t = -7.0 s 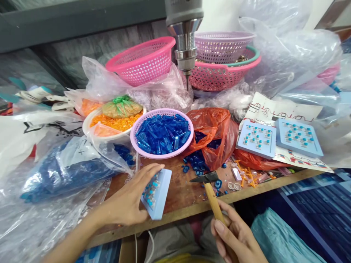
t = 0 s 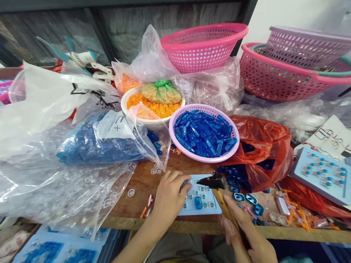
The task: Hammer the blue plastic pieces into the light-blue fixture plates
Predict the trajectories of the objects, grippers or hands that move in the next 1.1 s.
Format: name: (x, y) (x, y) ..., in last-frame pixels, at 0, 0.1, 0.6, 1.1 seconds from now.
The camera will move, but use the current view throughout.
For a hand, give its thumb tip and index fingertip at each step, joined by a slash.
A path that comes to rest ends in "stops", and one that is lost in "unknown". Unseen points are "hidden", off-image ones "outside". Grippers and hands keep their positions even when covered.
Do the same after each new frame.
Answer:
wooden-handled hammer: (220, 197) (219, 196) (207, 193) (216, 192)
left hand: (187, 183)/(191, 180) (187, 182)/(191, 179) (188, 183)/(192, 178) (132, 195)/(138, 192)
right hand: (228, 222)/(225, 198) (225, 220)/(222, 196) (219, 218)/(211, 196) (225, 217)/(221, 194)

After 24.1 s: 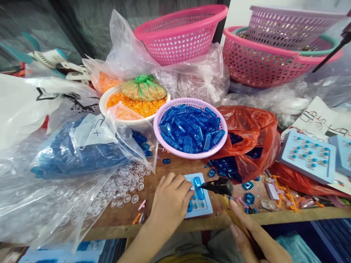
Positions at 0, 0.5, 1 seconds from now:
wooden-handled hammer: (228, 201) (219, 203) (214, 197)
left hand: (191, 189)/(192, 191) (190, 190)/(191, 191) (139, 189)/(145, 185)
right hand: (235, 228)/(231, 204) (233, 229)/(225, 208) (226, 224)/(218, 203)

